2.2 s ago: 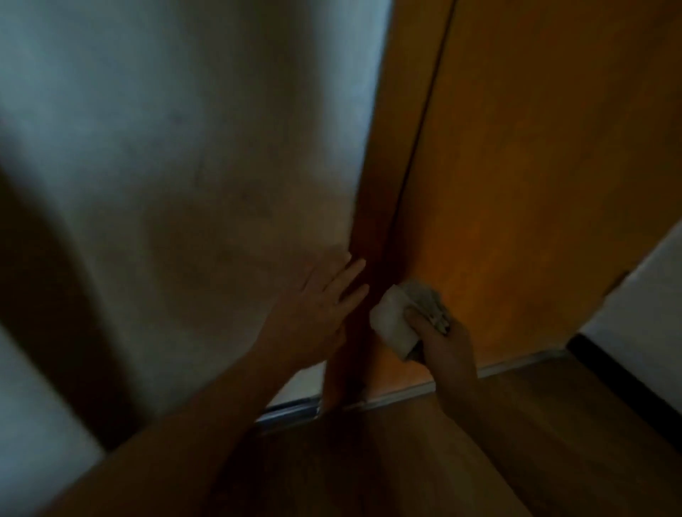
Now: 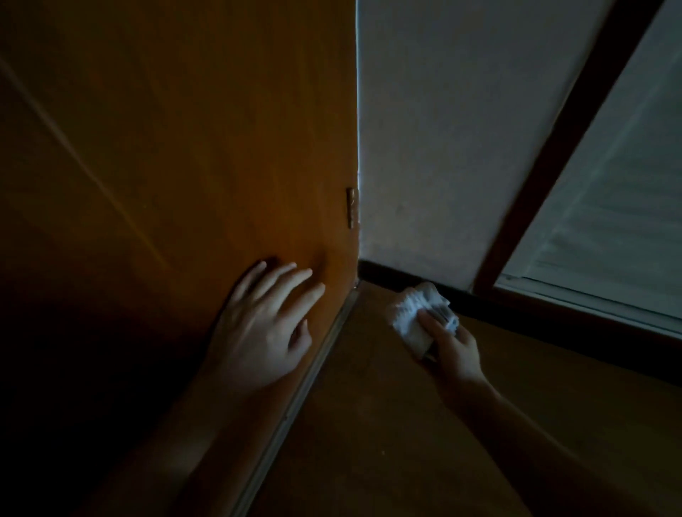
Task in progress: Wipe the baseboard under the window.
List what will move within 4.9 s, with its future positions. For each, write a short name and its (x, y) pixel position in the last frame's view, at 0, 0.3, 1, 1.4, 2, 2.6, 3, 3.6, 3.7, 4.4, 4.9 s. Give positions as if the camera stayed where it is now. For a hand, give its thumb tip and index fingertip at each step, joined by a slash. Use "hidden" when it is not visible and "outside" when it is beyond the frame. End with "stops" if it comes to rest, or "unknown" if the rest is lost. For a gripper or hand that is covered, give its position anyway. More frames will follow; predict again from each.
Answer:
crumpled gray cleaning cloth: (421, 318) (461, 293) (433, 323) (416, 317) (373, 282) (394, 290) (411, 297) (417, 299) (419, 300) (404, 293) (426, 301)
right hand: (419, 317)/(424, 314) (462, 291)/(473, 291) (430, 323)/(441, 318) (412, 317)/(425, 313) (373, 284)/(380, 288) (395, 292)/(401, 297) (413, 298)/(419, 302) (419, 300)/(425, 306) (421, 301)/(428, 305) (405, 295)/(412, 300) (429, 304)/(435, 308)

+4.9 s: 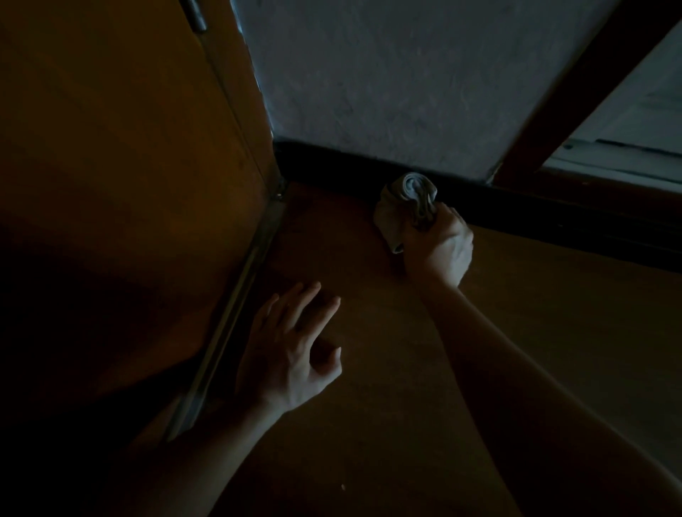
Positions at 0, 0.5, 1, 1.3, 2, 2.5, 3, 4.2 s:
crumpled gray cleaning cloth: (405, 207) (397, 205) (408, 209) (449, 218) (426, 211) (453, 218) (505, 232) (533, 238)
left hand: (340, 351)/(333, 298) (340, 351)/(333, 300) (340, 351)/(334, 299) (341, 349)/(334, 301) (353, 354)/(342, 295) (361, 350)/(348, 290) (387, 360)/(384, 301) (418, 355)/(411, 303)
right hand: (413, 213)/(422, 217) (402, 212)/(411, 217) (414, 212)/(421, 218) (456, 225)/(464, 227) (427, 213)/(438, 218) (451, 219)/(467, 223) (507, 230)/(513, 240) (535, 241)/(544, 246)

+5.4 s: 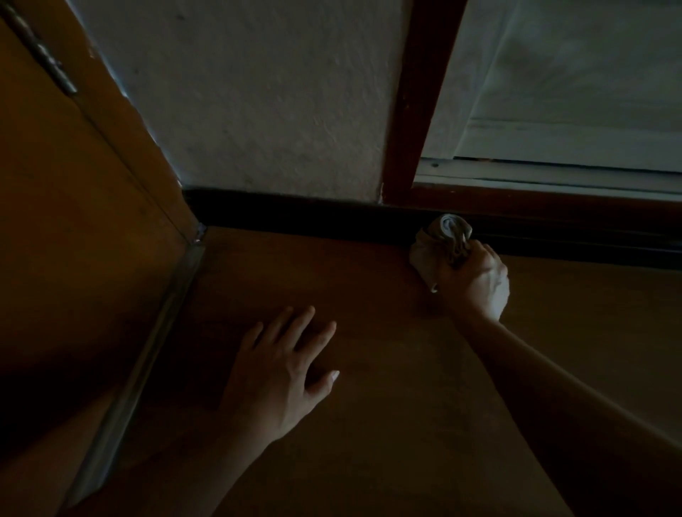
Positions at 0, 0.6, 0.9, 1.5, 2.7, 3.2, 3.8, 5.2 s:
crumpled gray cleaning cloth: (440, 246) (478, 251) (473, 250) (413, 242) (538, 256) (507, 249) (473, 245) (512, 250)
left hand: (340, 373)/(336, 315) (368, 373)/(370, 314) (369, 372)/(371, 313) (382, 362)/(381, 309) (424, 356)/(418, 316) (420, 357)/(415, 319) (439, 351)/(430, 313) (447, 350)/(434, 316)
right hand: (441, 252)/(458, 255) (483, 260)/(498, 257) (476, 256)/(489, 259) (410, 246)/(428, 250) (544, 262)/(555, 261) (511, 250)/(514, 258) (481, 246)/(482, 254) (518, 250)/(521, 256)

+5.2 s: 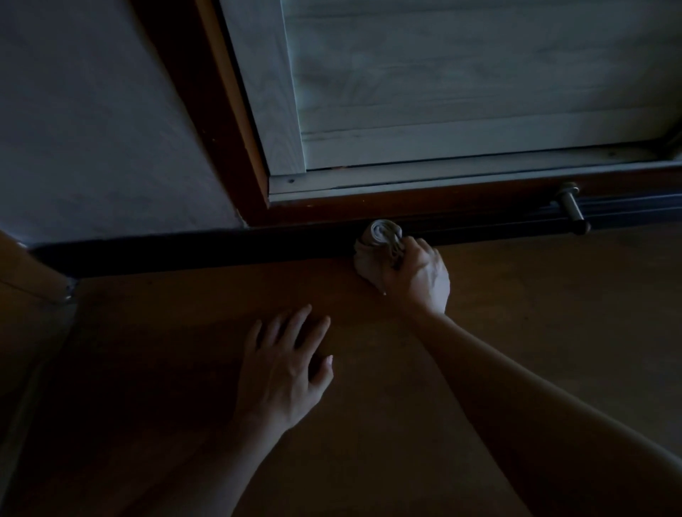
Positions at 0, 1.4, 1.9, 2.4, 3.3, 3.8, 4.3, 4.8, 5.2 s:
crumpled gray cleaning cloth: (378, 250) (487, 237) (443, 242) (498, 239) (388, 246) (513, 239) (519, 236) (542, 239) (527, 238)
left hand: (330, 361)/(322, 326) (411, 342)/(390, 306) (410, 343)/(392, 307) (411, 337)/(393, 303) (403, 347)/(386, 319) (435, 331)/(425, 293) (442, 330)/(427, 301) stops
right hand: (376, 253)/(394, 253) (490, 240)/(496, 241) (443, 245)/(457, 245) (507, 245)/(513, 245) (376, 252)/(405, 255) (523, 245)/(532, 242) (529, 241)/(535, 238) (561, 239)/(558, 245) (539, 240)/(540, 246)

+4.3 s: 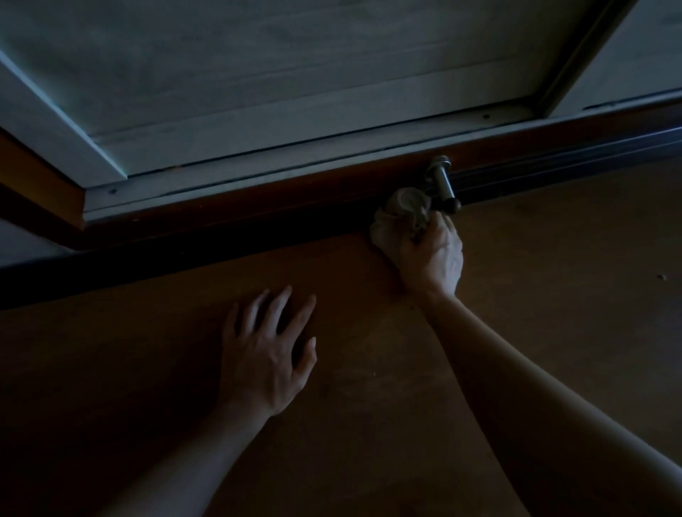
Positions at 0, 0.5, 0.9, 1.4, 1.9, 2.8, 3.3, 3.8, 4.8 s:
crumpled gray cleaning cloth: (400, 220) (426, 219) (409, 221) (341, 232) (341, 237) (460, 207) (471, 204) (480, 205) (513, 197)
left hand: (315, 338)/(309, 303) (313, 339)/(310, 304) (313, 339)/(309, 300) (311, 341)/(309, 303) (312, 333)/(308, 300) (440, 301)/(424, 266) stops
right hand: (405, 226)/(420, 219) (442, 218)/(443, 225) (419, 223)/(425, 227) (344, 230)/(358, 240) (343, 236)/(358, 237) (470, 216)/(473, 213) (481, 209)/(485, 204) (491, 207)/(494, 202) (523, 197)/(528, 197)

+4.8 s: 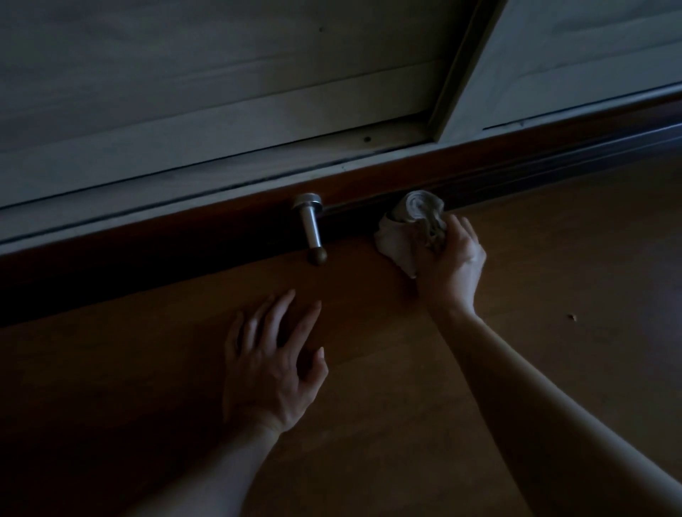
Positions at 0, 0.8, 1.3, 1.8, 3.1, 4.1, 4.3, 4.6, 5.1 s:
crumpled gray cleaning cloth: (411, 229) (463, 214) (480, 210) (364, 237) (489, 207) (522, 198) (509, 202) (514, 198) (562, 188)
left hand: (318, 350)/(312, 308) (322, 346)/(315, 306) (322, 349)/(314, 305) (318, 350)/(311, 306) (458, 300)/(443, 263) (468, 297)/(450, 258) (468, 299)/(451, 258) (466, 299)/(449, 258) (471, 296)/(452, 258)
right hand: (420, 231)/(428, 229) (472, 217)/(479, 214) (488, 213)/(498, 204) (371, 248)/(381, 233) (500, 208)/(508, 206) (533, 197)/(536, 196) (521, 202)/(521, 199) (522, 200)/(527, 196) (571, 191)/(575, 188)

